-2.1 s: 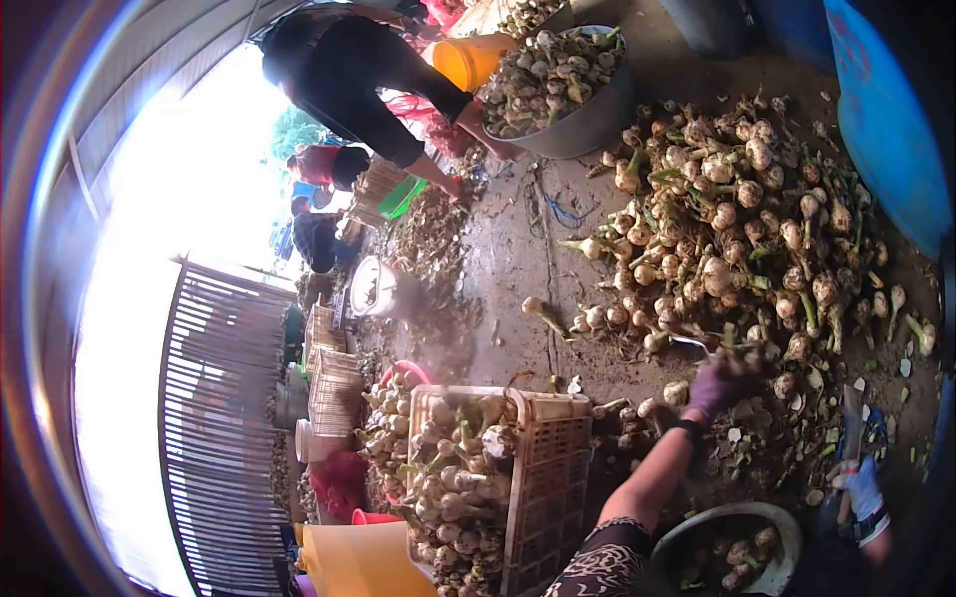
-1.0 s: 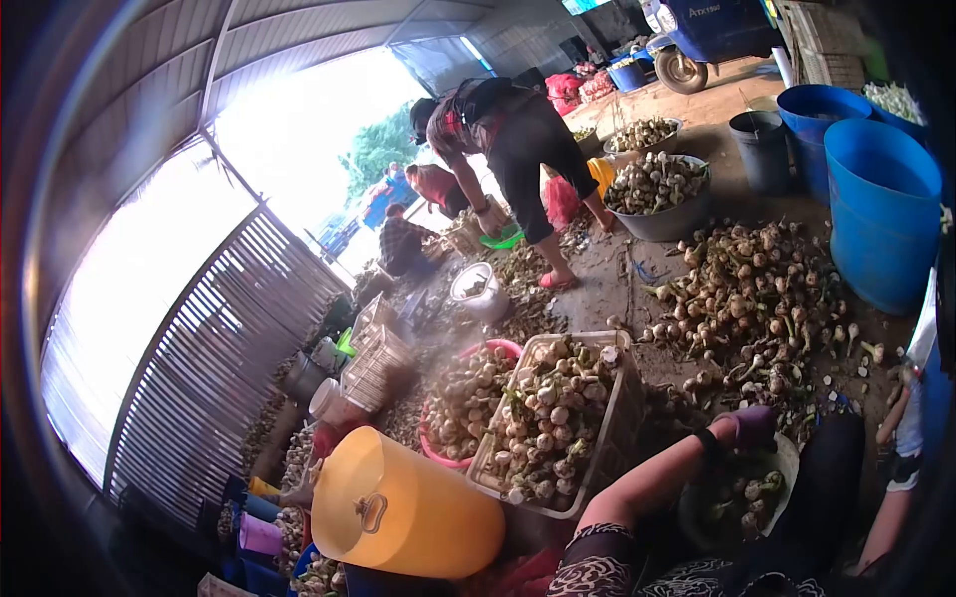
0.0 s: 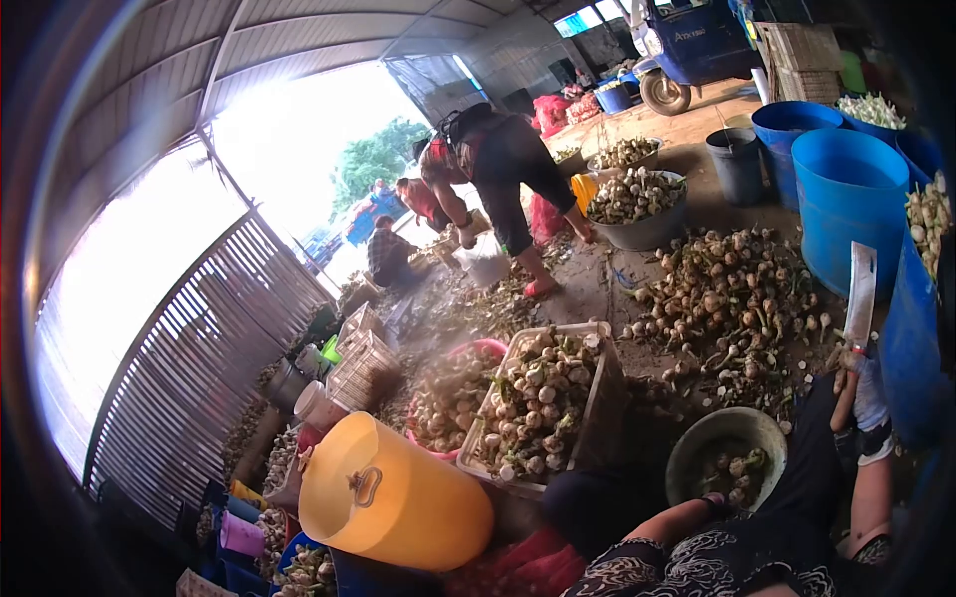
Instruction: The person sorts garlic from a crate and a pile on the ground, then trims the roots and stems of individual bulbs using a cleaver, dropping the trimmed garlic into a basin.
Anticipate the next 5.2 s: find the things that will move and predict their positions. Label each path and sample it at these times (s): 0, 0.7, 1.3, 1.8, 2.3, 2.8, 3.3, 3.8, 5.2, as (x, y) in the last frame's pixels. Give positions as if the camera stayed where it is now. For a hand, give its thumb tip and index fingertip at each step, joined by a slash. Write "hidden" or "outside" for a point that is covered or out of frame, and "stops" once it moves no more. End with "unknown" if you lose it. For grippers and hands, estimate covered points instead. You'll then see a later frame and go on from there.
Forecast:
cleaver with wooden handle: (860, 296) (861, 275) (843, 249) (848, 257) (846, 262) (850, 262) (839, 238) (785, 300) (721, 291)
left hand: (730, 509)/(726, 515) (726, 386)/(725, 391) (734, 407)/(733, 411) (731, 443)/(732, 447) (738, 410)/(734, 410) (703, 390)/(692, 386) (655, 296)/(659, 294) (665, 369)/(663, 373) (717, 312)/(713, 301)
right hand: (846, 355)/(845, 351) (848, 317)/(844, 322) (838, 287)/(834, 297) (842, 300)/(837, 305) (840, 297)/(838, 303) (845, 298)/(841, 303) (834, 277)/(833, 283) (795, 322)/(796, 319) (723, 299)/(728, 296)

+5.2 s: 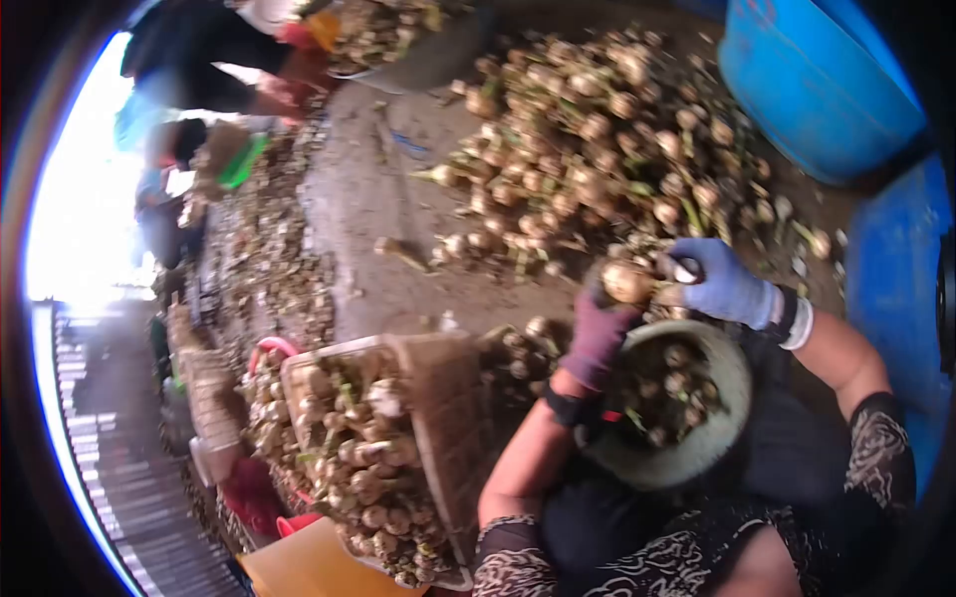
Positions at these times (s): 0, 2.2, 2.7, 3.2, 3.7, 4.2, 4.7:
cleaver with wooden handle: (657, 263) (682, 286) (671, 234) (671, 286) (662, 299) (650, 314) (635, 332)
garlic bulb with stem: (626, 282) (681, 325) (652, 300) (667, 343) hidden hidden hidden
left hand: (643, 306)/(626, 262) (688, 340)/(687, 314) (670, 301)/(665, 283) (683, 352)/(673, 330) (549, 331)/(531, 331) (589, 285)/(577, 280) (605, 277)/(612, 264)
right hand: (667, 300)/(674, 276) (683, 317)/(700, 305) (679, 291)/(687, 299) (706, 306)/(711, 302) (703, 303)/(709, 298) (710, 317)/(718, 309) (685, 329)/(686, 310)

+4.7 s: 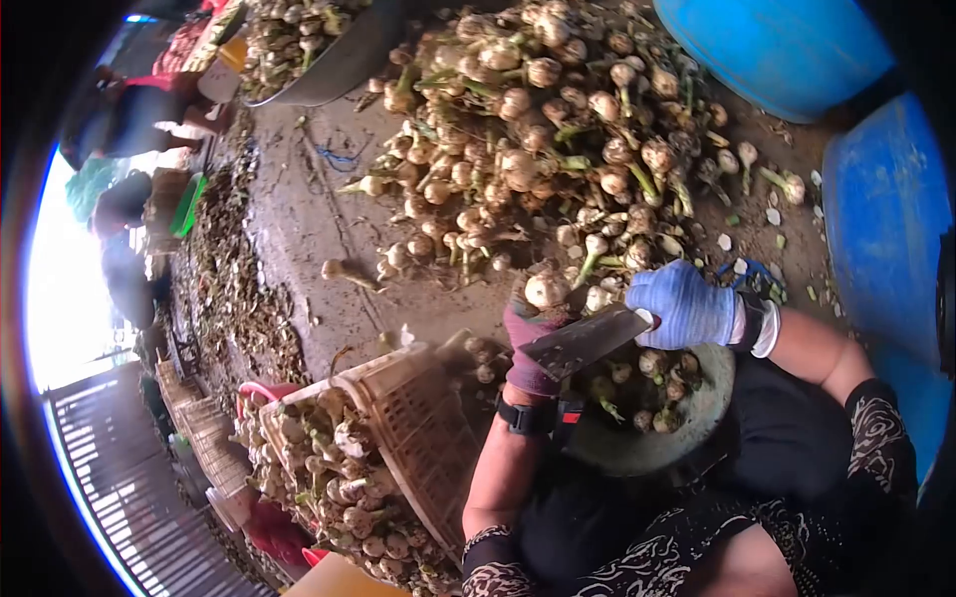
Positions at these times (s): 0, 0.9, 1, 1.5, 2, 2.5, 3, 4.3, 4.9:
cleaver with wooden handle: (583, 343) (580, 339) (582, 341) (620, 237) (641, 189) (597, 284) (647, 228) (619, 238) (624, 235)
garlic bulb with stem: (547, 290) (588, 295) (591, 297) (581, 316) (579, 289) (578, 309) hidden hidden hidden
left hand: (540, 284)/(547, 265) (579, 304)/(616, 296) (575, 298)/(620, 289) (607, 334)/(604, 309) (634, 292)/(627, 272) (602, 317)/(600, 298) (549, 302)/(531, 283) (534, 290)/(530, 262) (488, 247)/(460, 226)
right hand: (641, 332)/(640, 309) (642, 318)/(642, 296) (640, 319)/(639, 298) (668, 265)/(675, 256) (645, 261)/(644, 252) (642, 312)/(650, 294) (675, 276)/(688, 272) (653, 280)/(650, 268) (652, 279)/(656, 269)

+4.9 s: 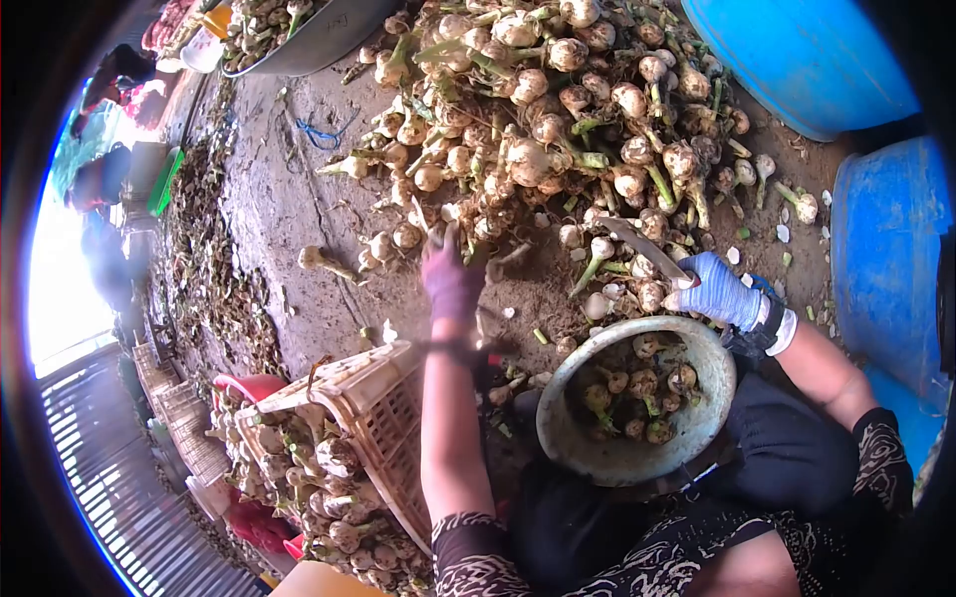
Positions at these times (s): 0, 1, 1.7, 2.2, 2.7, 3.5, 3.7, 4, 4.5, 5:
cleaver with wooden handle: (642, 249) (644, 249) (580, 359) (594, 320) (589, 366) (636, 213) (630, 206) (610, 266) (635, 238) (638, 229)
garlic bulb with stem: hidden hidden (581, 313) (588, 349) (594, 326) (581, 300) (564, 314) (624, 373) hidden hidden
left hand: (486, 247)/(455, 221) (478, 245)/(446, 227) (591, 328)/(591, 303) (614, 373)/(620, 340) (560, 316)/(621, 318) (552, 289)/(581, 272) (577, 311)/(575, 301) (611, 355)/(615, 318) (518, 281)/(519, 257) (521, 281)/(521, 268)
right hand: (670, 302)/(672, 289) (669, 301)/(674, 290) (647, 344)/(653, 321) (657, 320)/(660, 305) (653, 343)/(652, 323) (636, 301)/(642, 284) (642, 289)/(643, 273) (636, 323)/(638, 315) (655, 306)/(659, 295) (657, 301)/(666, 301)

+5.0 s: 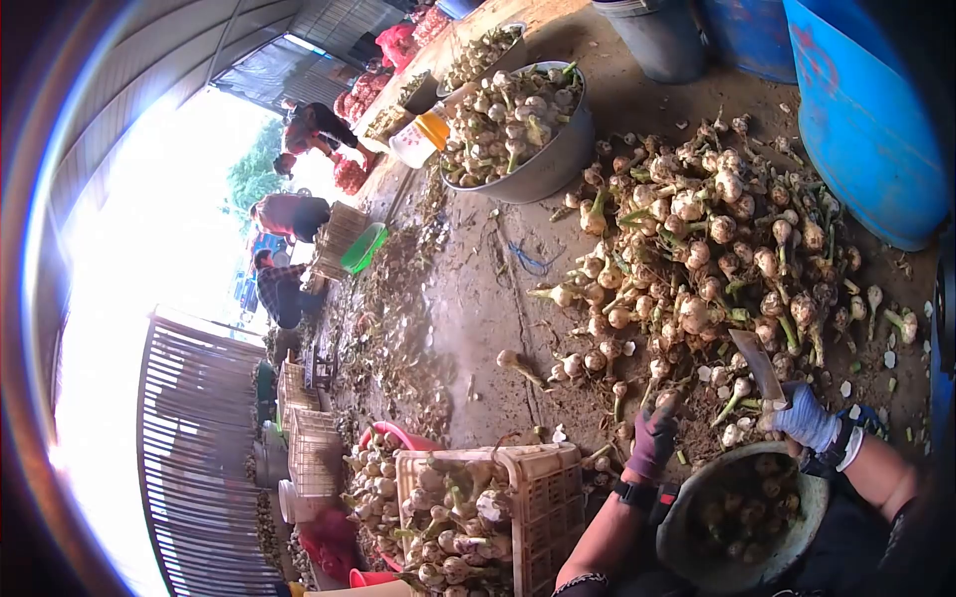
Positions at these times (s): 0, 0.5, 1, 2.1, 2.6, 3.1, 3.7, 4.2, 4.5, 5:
cleaver with wooden handle: (757, 366) (711, 459) (731, 422) (737, 414) (746, 394) (699, 455) (743, 398) (730, 436) (745, 393) (754, 371)
garlic bulb with stem: (666, 403) (705, 430) (733, 464) (736, 466) hidden hidden hidden hidden hidden hidden
garlic bulb with stem: hidden hidden hidden hidden hidden (684, 430) (715, 461) (723, 475) (705, 420) (702, 439)
left hand: (676, 401)/(678, 393) (702, 426)/(713, 417) (729, 454)/(749, 451) (731, 465)/(724, 434) (637, 419)/(618, 428) (680, 432)/(687, 420) (736, 476)/(727, 457) (719, 485)/(742, 462) (686, 417)/(718, 413) (711, 436)/(708, 432)
right hand: (765, 419)/(771, 419) (755, 456)/(758, 438) (771, 435)/(775, 426) (744, 459)/(744, 451) (752, 443)/(755, 435) (746, 450)/(747, 433) (775, 421)/(775, 412) (771, 438)/(773, 424) (743, 449)/(754, 439) (747, 435)/(752, 428)

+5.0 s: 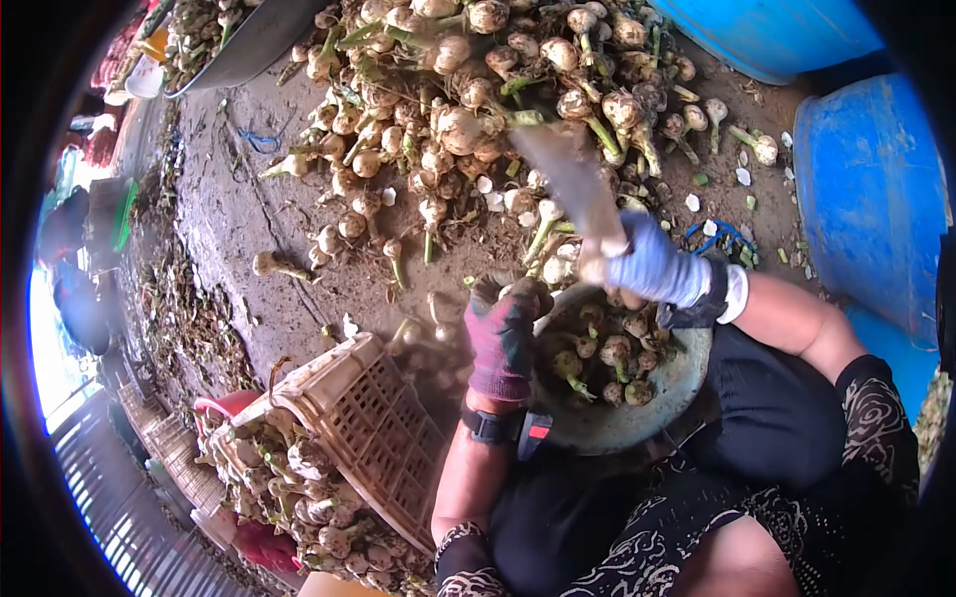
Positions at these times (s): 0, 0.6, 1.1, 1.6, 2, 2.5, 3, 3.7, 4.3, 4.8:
cleaver with wooden handle: (571, 185) (562, 208) (521, 299) (540, 277) (562, 213) (544, 254) (547, 233) (549, 227) (504, 285) (507, 329)
garlic bulb with green stem: (432, 210) (430, 205) (463, 272) (553, 320) (500, 264) (493, 299) hidden hidden hidden hidden
garlic bulb with stem: (353, 224) (353, 224) (353, 224) (353, 224) (353, 224) (353, 224) (353, 224) (357, 244) (431, 263) (502, 281)
left hand: (527, 289)/(520, 283) (451, 211)/(419, 206) (486, 282)/(474, 270) (577, 357)/(579, 320) (467, 272)/(515, 244) (506, 295)/(509, 283) (426, 249)/(400, 233) (384, 237)/(361, 217) (439, 261)/(423, 247) (464, 270)/(537, 252)
right hand: (584, 277)/(589, 265) (593, 274)/(599, 267) (587, 283)/(585, 262) (608, 268)/(607, 255) (588, 302)/(595, 278) (586, 300)/(587, 286) (588, 299)/(590, 288) (584, 289)/(588, 280) (563, 274)/(559, 251) (573, 290)/(562, 265)

